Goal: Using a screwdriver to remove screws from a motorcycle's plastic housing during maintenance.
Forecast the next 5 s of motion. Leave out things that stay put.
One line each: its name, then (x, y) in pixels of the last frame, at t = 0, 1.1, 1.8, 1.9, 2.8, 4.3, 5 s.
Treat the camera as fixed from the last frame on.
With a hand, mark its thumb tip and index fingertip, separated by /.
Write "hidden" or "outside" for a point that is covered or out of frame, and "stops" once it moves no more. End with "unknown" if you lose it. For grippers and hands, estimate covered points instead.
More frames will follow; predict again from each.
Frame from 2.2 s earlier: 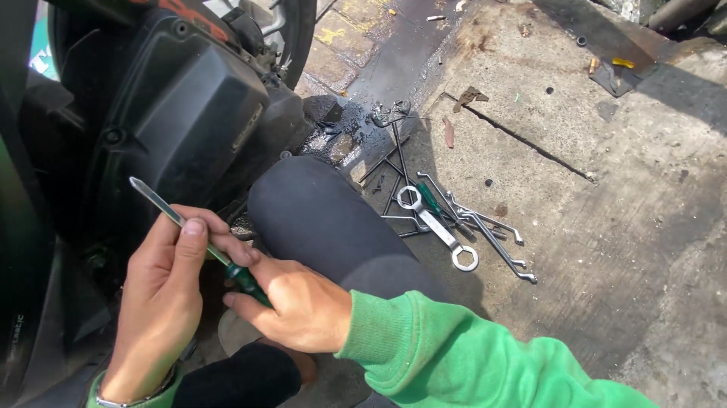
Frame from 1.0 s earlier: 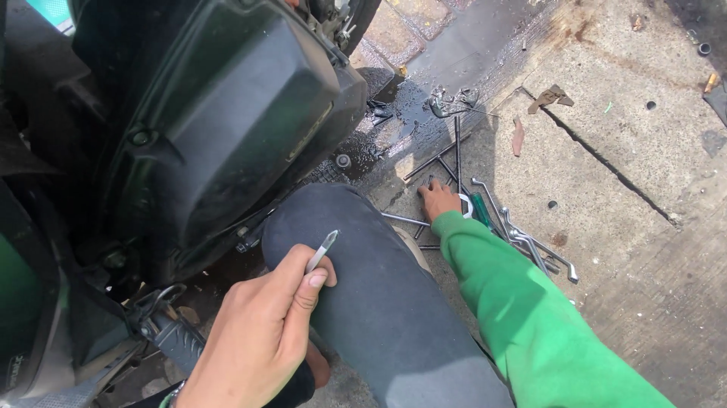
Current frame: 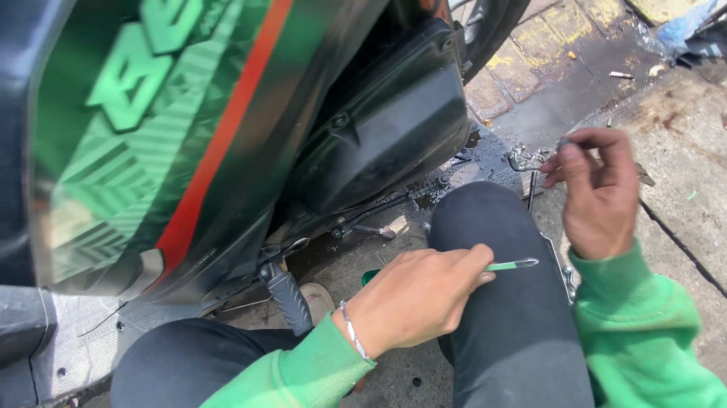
green-handled screwdriver: (454, 272) (375, 220) (351, 251) (352, 252) (339, 272) (376, 294) (374, 296)
small metal screw: (562, 144) (452, 250) (404, 328) (389, 324) hidden (400, 96) (396, 95)
left hand: (480, 282)/(465, 277) (432, 190)/(428, 185) (422, 240)/(419, 225) (417, 234)/(416, 220) (412, 260)/(415, 234) (419, 305)/(416, 301) (420, 306)/(414, 307)
right hand: (565, 153)/(573, 140) (440, 196)/(447, 155) (433, 236)/(437, 218) (428, 227)/(424, 208) (415, 272)/(432, 230) (466, 74)/(487, 52) (461, 74)/(484, 50)

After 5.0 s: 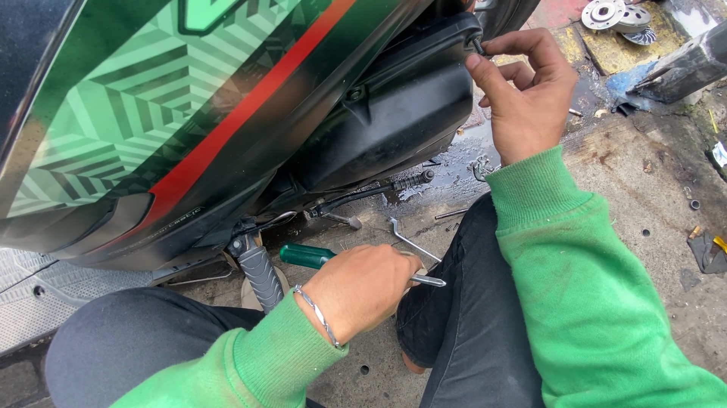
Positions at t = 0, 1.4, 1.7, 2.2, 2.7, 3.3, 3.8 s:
green-handled screwdriver: (361, 267) (363, 257) (427, 187) (437, 169) (503, 165) (508, 158) (508, 157)
small metal screw: (477, 48) (557, 15) (557, 15) (557, 15) (557, 15) (535, 27) (534, 27)
left hand: (406, 279)/(398, 280) (413, 270)/(394, 273) (456, 183)/(469, 190) (448, 95)/(470, 117) (415, 67)/(403, 18) (413, 78)/(406, 33) (415, 76)/(407, 30)
right hand: (472, 67)/(498, 47) (510, 48)/(480, 62) (476, 123)/(459, 132) (427, 211)/(425, 209) (506, 187)/(502, 195) (508, 178)/(494, 179) (509, 176)/(491, 176)

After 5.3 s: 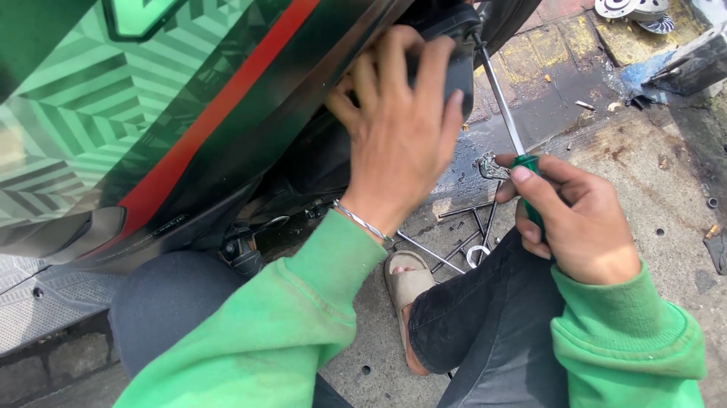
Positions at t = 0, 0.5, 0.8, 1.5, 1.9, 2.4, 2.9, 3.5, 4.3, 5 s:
green-handled screwdriver: (521, 156) (533, 146) (530, 142) (537, 152) (528, 154) (516, 159) (521, 156) (527, 157) (527, 154) (516, 161)
small metal screw: (477, 41) (433, 32) (429, 31) (476, 30) (507, 30) (541, 49) (570, 46) (649, 52) (647, 50) (640, 35)
left hand: (451, 96)/(446, 47) (515, 163)/(537, 109) (518, 149)/(532, 109) (481, 189)/(460, 171) (457, 139)/(443, 139) (492, 141)/(494, 143) (526, 148)/(536, 161) (531, 136)/(528, 158) (524, 124)/(521, 146) (512, 123)/(511, 137)
right hand: (521, 175)/(503, 157) (601, 156)/(552, 182) (597, 161)/(529, 155) (556, 199)/(553, 164) (519, 222)/(540, 159) (516, 202)/(537, 152) (545, 215)/(553, 145) (527, 228)/(558, 186) (532, 221)/(562, 179) (513, 226)/(542, 188)

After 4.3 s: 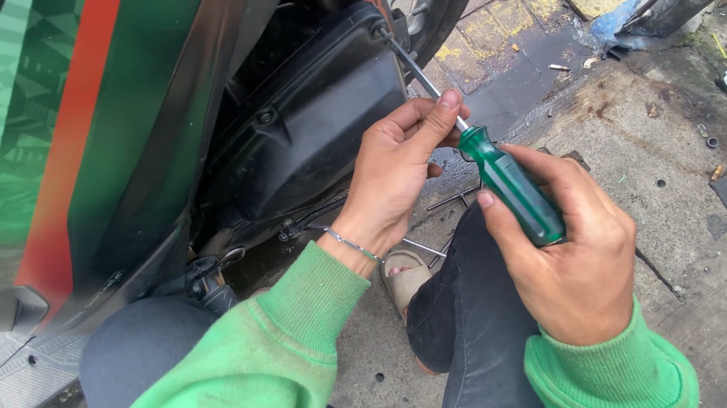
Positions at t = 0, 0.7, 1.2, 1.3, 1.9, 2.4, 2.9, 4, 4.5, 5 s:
green-handled screwdriver: (468, 134) (462, 142) (459, 151) (457, 149) (465, 143) (463, 147) (459, 145) (464, 145) (470, 142) (469, 142)
left hand: (454, 103)/(465, 125) (444, 104)/(455, 117) (439, 101)/(454, 110) (440, 103)/(454, 107) (441, 112)/(454, 93) (428, 100)/(444, 94) (440, 111)/(445, 103) (450, 109)/(452, 111) (447, 111)/(458, 95) (380, 91)/(379, 83)
right hand: (490, 204)/(510, 153) (474, 211)/(496, 164) (460, 224)/(483, 159) (463, 235)/(488, 156) (496, 195)/(502, 162) (478, 218)/(497, 159) (462, 238)/(491, 156) (479, 220)/(498, 160) (503, 190)/(497, 154) (500, 192)/(496, 154)

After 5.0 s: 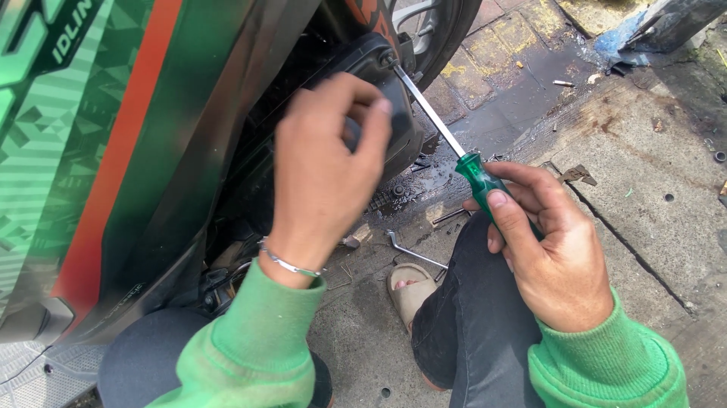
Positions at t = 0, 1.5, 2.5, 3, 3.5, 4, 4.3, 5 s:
left hand: (379, 114)/(378, 106) (365, 88)/(283, 40) (356, 91)/(383, 44) (359, 81)/(366, 43) (405, 109)/(361, 53) (407, 119)/(330, 72) (399, 113)/(330, 73) (391, 115)/(330, 75)
right hand: (494, 206)/(490, 170) (487, 204)/(484, 173) (490, 202)/(484, 168) (489, 200)/(483, 166) (486, 202)/(481, 167) (488, 201)/(481, 166) (475, 207)/(481, 167) (483, 205)/(497, 155)

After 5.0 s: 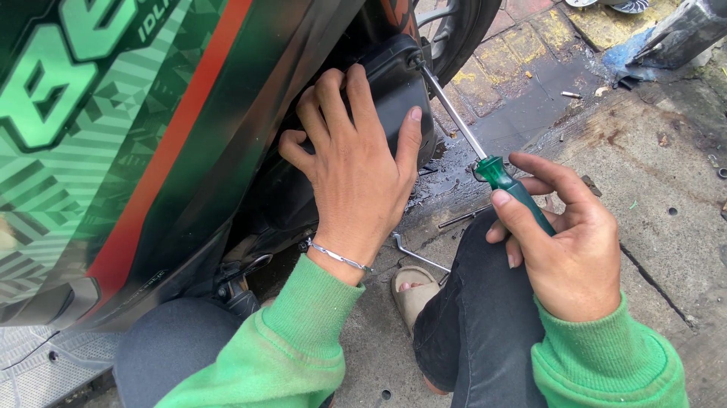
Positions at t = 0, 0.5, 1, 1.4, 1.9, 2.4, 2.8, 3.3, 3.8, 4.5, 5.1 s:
left hand: (414, 114)/(357, 72) (401, 110)/(349, 71) (424, 101)/(387, 49) (421, 102)/(401, 39) (419, 110)/(394, 45) (486, 192)/(511, 145) (485, 183)/(498, 161) (482, 178)/(496, 150) (485, 177)/(495, 143) (494, 166)/(490, 165) (491, 181)/(501, 169)
right hand: (500, 206)/(515, 158) (502, 204)/(517, 167) (499, 203)/(515, 169) (477, 221)/(515, 170) (503, 198)/(516, 159) (498, 214)/(520, 161) (479, 233)/(513, 158) (484, 251)/(501, 162) (498, 224)/(510, 169) (482, 229)/(511, 162) (500, 215)/(510, 161)

